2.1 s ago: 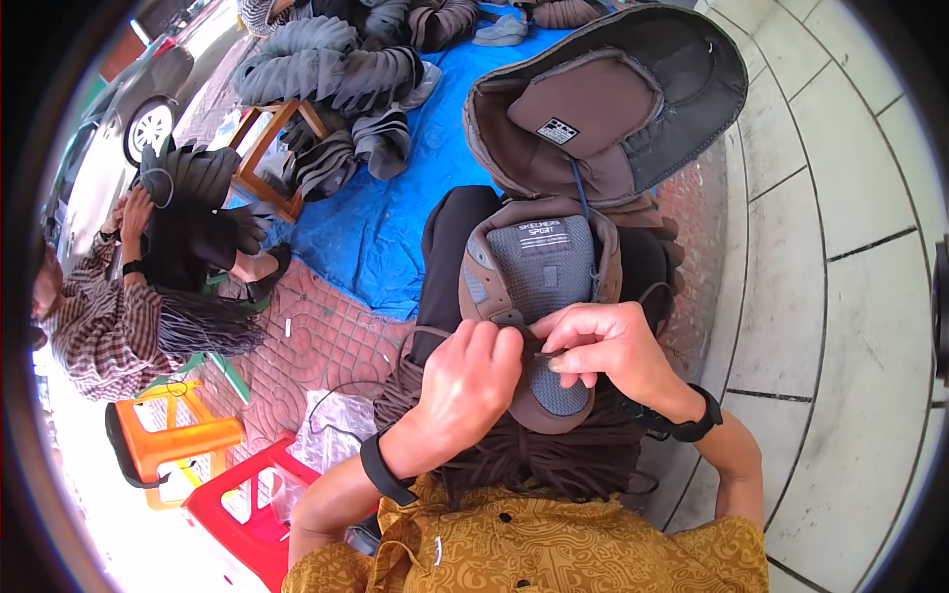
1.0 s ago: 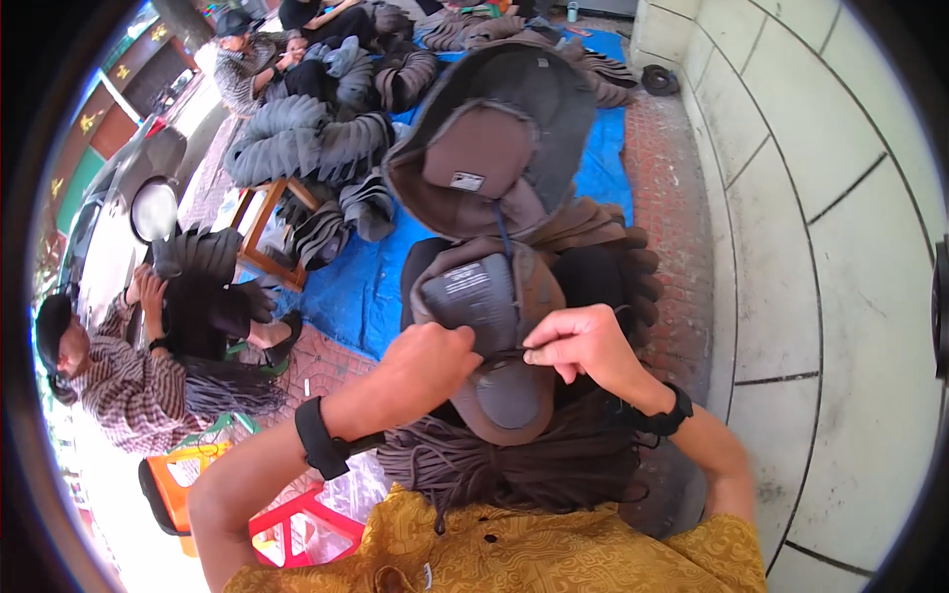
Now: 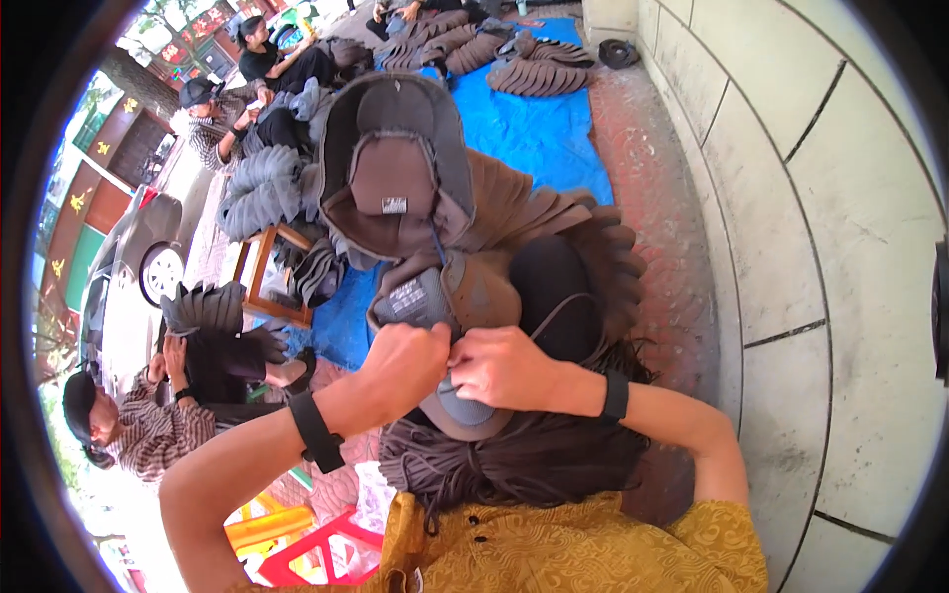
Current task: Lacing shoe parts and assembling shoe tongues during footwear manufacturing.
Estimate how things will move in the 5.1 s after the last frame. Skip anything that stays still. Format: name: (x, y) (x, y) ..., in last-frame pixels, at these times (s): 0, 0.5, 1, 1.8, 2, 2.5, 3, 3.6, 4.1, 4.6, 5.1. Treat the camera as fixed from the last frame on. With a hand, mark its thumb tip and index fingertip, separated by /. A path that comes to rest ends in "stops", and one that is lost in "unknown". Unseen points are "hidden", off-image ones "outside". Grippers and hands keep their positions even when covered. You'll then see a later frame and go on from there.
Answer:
brown and grey shoe upper: (449, 323) (453, 338) (459, 333) (463, 327) (461, 320) (461, 320) (459, 328) (444, 321) (439, 328) (448, 336) (417, 334)
dark brown shoelace: (449, 365) (475, 346) (475, 351) (486, 344) (491, 342) (489, 349) (475, 352) (444, 372) (467, 355) (458, 346) (423, 348)
left hand: (430, 363)/(423, 354) (444, 354)/(440, 350) (454, 351)/(461, 343) (468, 344)/(477, 331) (475, 341)/(477, 332) (478, 344)/(473, 334) (449, 354)/(446, 350) (448, 403)/(453, 388) (489, 391)/(496, 382) (194, 388)/(192, 374) (174, 362)/(171, 348)
right hand: (463, 388)/(464, 381) (499, 351)/(498, 343) (492, 350)/(501, 342) (501, 348)/(512, 339) (499, 345)/(509, 335) (497, 341)/(496, 316) (494, 350)/(474, 314) (456, 380)/(458, 370) (467, 350)/(460, 343) (728, 190)/(723, 184) (728, 109)/(717, 105)

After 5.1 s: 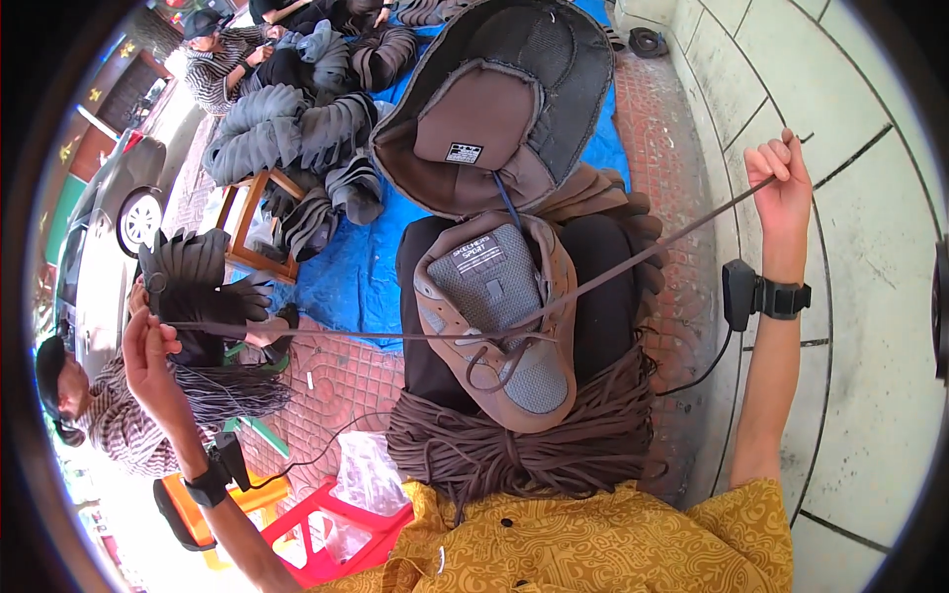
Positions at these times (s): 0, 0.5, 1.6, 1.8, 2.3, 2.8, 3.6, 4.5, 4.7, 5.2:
dark brown shoelace: (512, 332) (510, 321) (515, 324) (514, 324) (507, 321) (509, 325) (533, 325) (486, 347) (495, 350) (497, 351)
left hand: (148, 327)/(146, 309) (121, 351)/(120, 345) (381, 367)/(390, 383) (428, 335)/(451, 359) (305, 292)/(334, 304) (235, 303)/(249, 296) (187, 273)/(191, 269) (471, 346)/(465, 336) (480, 356)/(473, 336) (468, 350)/(466, 334)
right hand: (796, 139)/(789, 133) (790, 156)/(783, 153) (808, 154)/(793, 147) (811, 158)/(797, 152) (844, 157)/(834, 153) (770, 153)/(762, 153) (767, 196)/(760, 193) (507, 360)/(502, 348) (506, 363)/(500, 351) (503, 360)/(498, 355)

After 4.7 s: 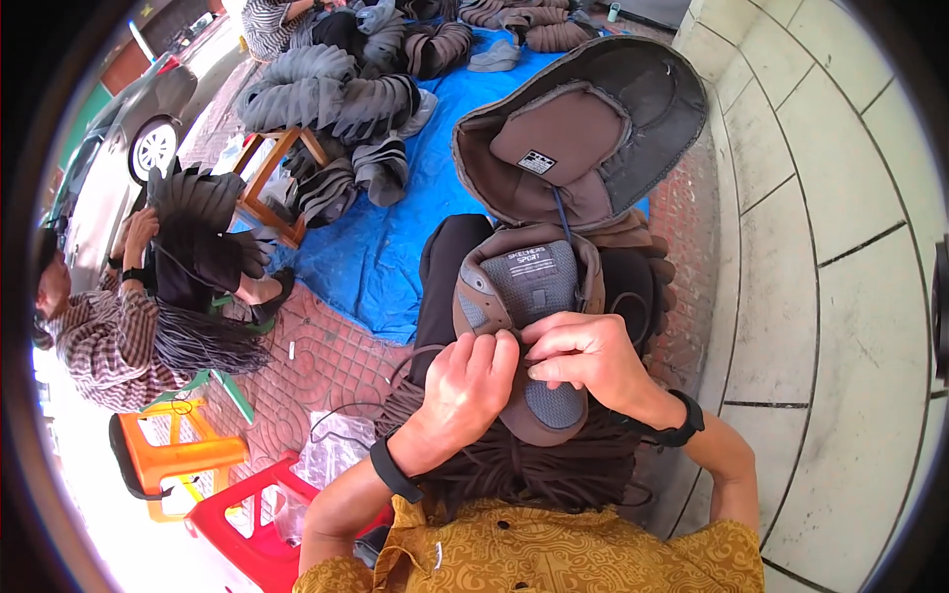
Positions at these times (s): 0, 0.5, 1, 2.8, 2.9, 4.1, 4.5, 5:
brown and grey shoe upper: (531, 314) (534, 315) (515, 318) (541, 302) (544, 299) (541, 302) (544, 315) (519, 312)
dark brown shoelace: (523, 357) (524, 359) (520, 329) (563, 329) (569, 328) (565, 319) (541, 328) (518, 365)
left hand: (504, 360)/(504, 340) (492, 352)/(495, 336) (483, 329)/(463, 342) (553, 320)/(555, 318) (555, 321)/(557, 321) (550, 327)/(545, 314) (458, 334)/(469, 328) (507, 396)/(522, 389)
right hand: (536, 371)/(529, 359) (531, 368)/(525, 362) (564, 331)/(563, 320) (573, 323)/(593, 329) (574, 325)/(593, 331) (571, 330)/(582, 285) (576, 313)/(574, 293) (516, 343)/(529, 335)

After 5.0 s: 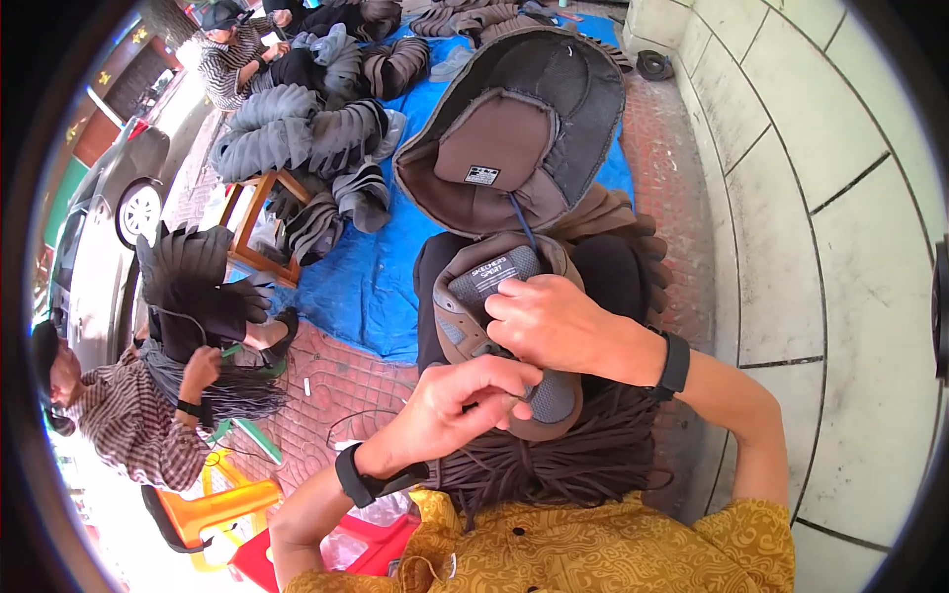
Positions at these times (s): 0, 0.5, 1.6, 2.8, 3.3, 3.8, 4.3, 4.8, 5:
brown and grey shoe upper: (507, 319) (519, 326) (519, 331) (523, 327) (524, 323) (541, 319) (525, 325) stops
dark brown shoelace: (515, 371) (528, 329) (527, 337) (533, 330) (537, 322) (552, 311) (538, 322) stops
left hand: (508, 402)/(521, 393) (271, 338)/(286, 333) (450, 359)/(450, 340) (482, 357)/(499, 334) (453, 347)/(455, 323) (458, 332)/(464, 330) (413, 372)/(415, 366) (374, 310)/(384, 287) (371, 256)/(388, 238)
right hand: (510, 348)/(522, 339) (627, 258)/(640, 260) (599, 295)/(597, 281) (598, 284)/(597, 274) (630, 262)/(633, 253) (660, 217)/(646, 200) (660, 218)/(658, 212) (668, 198)/(662, 188) (687, 196)/(681, 183)

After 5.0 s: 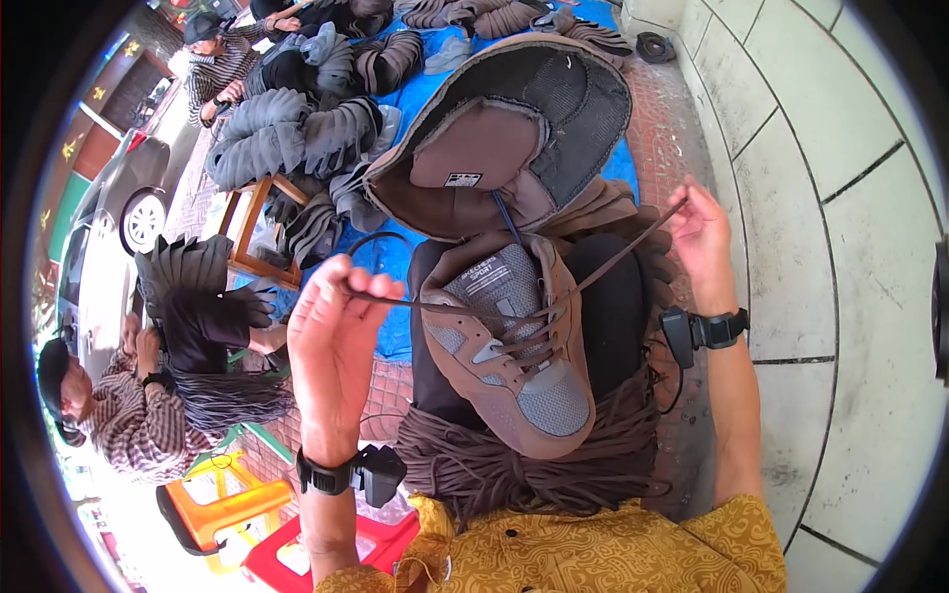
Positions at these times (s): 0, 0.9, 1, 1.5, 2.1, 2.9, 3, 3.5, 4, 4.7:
brown and grey shoe upper: (512, 338) (502, 338) (499, 343) (499, 343) (500, 350) (505, 345) (503, 347) (504, 346) (473, 354) (508, 346)
dark brown shoelace: (526, 331) (503, 351) (501, 356) (501, 348) (502, 353) (507, 348) (505, 348) (505, 347) (476, 358) (511, 352)
left hand: (340, 280)/(358, 259) (428, 259)/(433, 247) (408, 271)/(414, 261) (304, 288)/(315, 271) (215, 299)/(215, 288) (190, 299)/(196, 288) (195, 305)/(200, 295) (176, 321)/(180, 307) (100, 366)/(103, 343) (231, 316)/(236, 320)
right hand: (689, 189)/(682, 174) (552, 260)/(545, 260) (554, 256)/(546, 254) (729, 219)/(719, 208) (811, 230)/(804, 218) (589, 331)/(596, 328) (591, 328)/(598, 327) (598, 312)/(594, 286) (749, 232)/(740, 192) (743, 228)/(733, 219)

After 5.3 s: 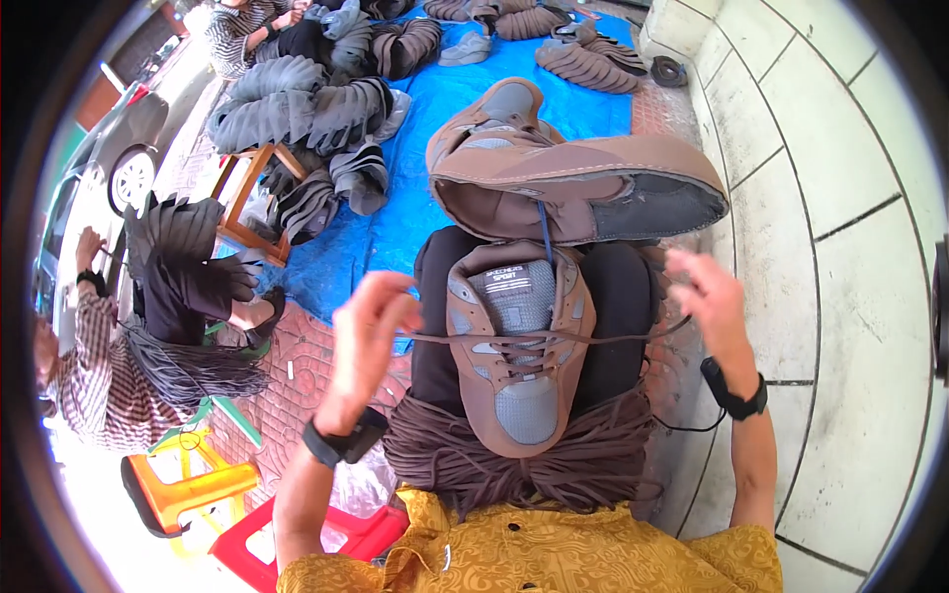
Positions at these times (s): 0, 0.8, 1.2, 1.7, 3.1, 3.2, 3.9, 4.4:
dark brown shoelace: (523, 348) (516, 351) (522, 352) (524, 352) (549, 335) (541, 334) (544, 338) (543, 344)
left hand: (403, 298)/(410, 285) (472, 347)/(479, 331) (481, 353)/(486, 333) (480, 333)/(474, 328) (532, 305)/(519, 299) (529, 315)/(517, 314) (537, 316)/(536, 313) (536, 319)/(539, 317)
right hand: (677, 292)/(676, 261) (522, 376)/(508, 346) (526, 372)/(514, 347) (594, 354)/(587, 313) (574, 331)/(576, 318) (571, 334)/(575, 326) (568, 329)/(590, 328) (569, 335)/(589, 336)

